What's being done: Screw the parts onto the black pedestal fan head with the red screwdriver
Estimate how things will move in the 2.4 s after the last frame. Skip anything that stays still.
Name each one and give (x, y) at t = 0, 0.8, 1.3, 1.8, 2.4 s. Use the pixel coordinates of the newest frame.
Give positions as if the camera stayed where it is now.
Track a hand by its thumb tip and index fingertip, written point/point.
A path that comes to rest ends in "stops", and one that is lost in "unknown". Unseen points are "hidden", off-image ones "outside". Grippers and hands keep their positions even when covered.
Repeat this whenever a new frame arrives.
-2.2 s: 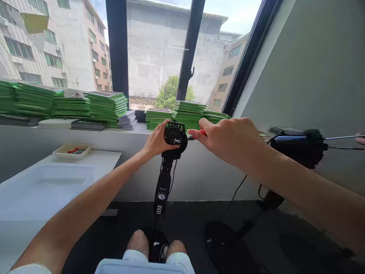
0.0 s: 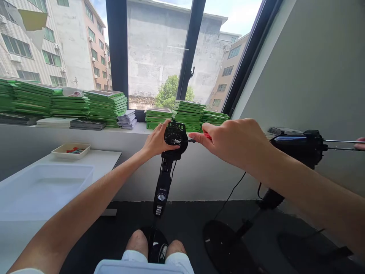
red screwdriver: (205, 136) (202, 135) (202, 141) (201, 140) (212, 179)
right hand: (194, 135)/(208, 135) (195, 136)/(203, 130) (198, 143)/(199, 134) (194, 137)/(204, 132) (213, 183)/(216, 180)

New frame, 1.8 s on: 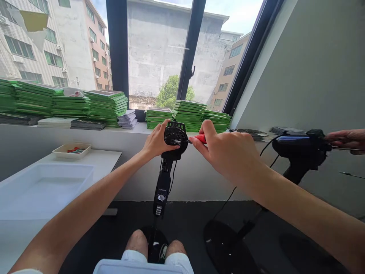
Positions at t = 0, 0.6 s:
red screwdriver: (200, 139) (211, 178)
right hand: (192, 136)/(203, 131) (212, 182)/(215, 179)

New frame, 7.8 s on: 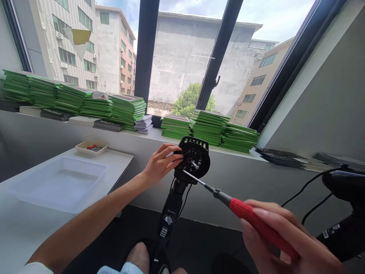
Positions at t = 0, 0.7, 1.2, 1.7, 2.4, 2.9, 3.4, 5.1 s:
red screwdriver: (237, 206) (205, 167) (199, 161) (195, 154) (191, 154) (193, 156) (191, 152) (196, 153)
left hand: (180, 161)/(184, 158) (181, 160)/(183, 157) (180, 157)/(183, 155) (179, 158)/(183, 154) (181, 151)/(181, 138) (184, 142)/(186, 143) stops
right hand: (234, 212)/(231, 202) (205, 169)/(208, 165) (195, 162)/(210, 162) (190, 156)/(197, 148) (190, 155)/(195, 145) (190, 157)/(192, 146) (189, 152)/(194, 144) (189, 153)/(199, 146)

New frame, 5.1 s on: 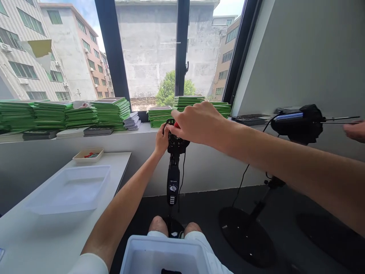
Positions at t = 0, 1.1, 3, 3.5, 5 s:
red screwdriver: (176, 125) (168, 126) (175, 129) (170, 128) (174, 123)

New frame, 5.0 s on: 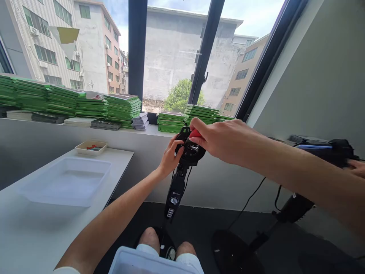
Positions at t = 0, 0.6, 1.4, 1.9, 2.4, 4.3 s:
red screwdriver: (194, 134) (191, 142) (193, 140) (226, 166) outside hidden
small metal screw: hidden hidden hidden hidden outside (179, 152)
left hand: (182, 147)/(183, 143) (182, 148)/(185, 142) (181, 148)/(185, 142) (171, 157)/(169, 143) outside (179, 153)/(178, 152)
right hand: (192, 136)/(195, 130) (190, 143)/(189, 135) (193, 143)/(191, 134) (231, 181)/(230, 165) outside unknown

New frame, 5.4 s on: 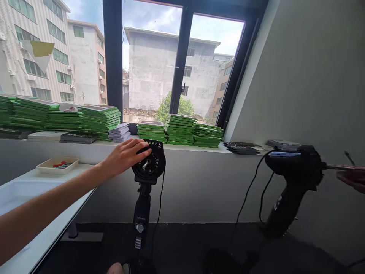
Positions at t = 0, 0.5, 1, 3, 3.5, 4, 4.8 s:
red screwdriver: hidden hidden (204, 201) hidden (152, 133) (158, 133) (152, 133)
left hand: (145, 154)/(151, 153) (149, 153)/(150, 155) (148, 151)/(151, 150) (146, 142)/(153, 139) (149, 146)/(153, 144) (149, 147)/(151, 146) (146, 150)/(152, 146)

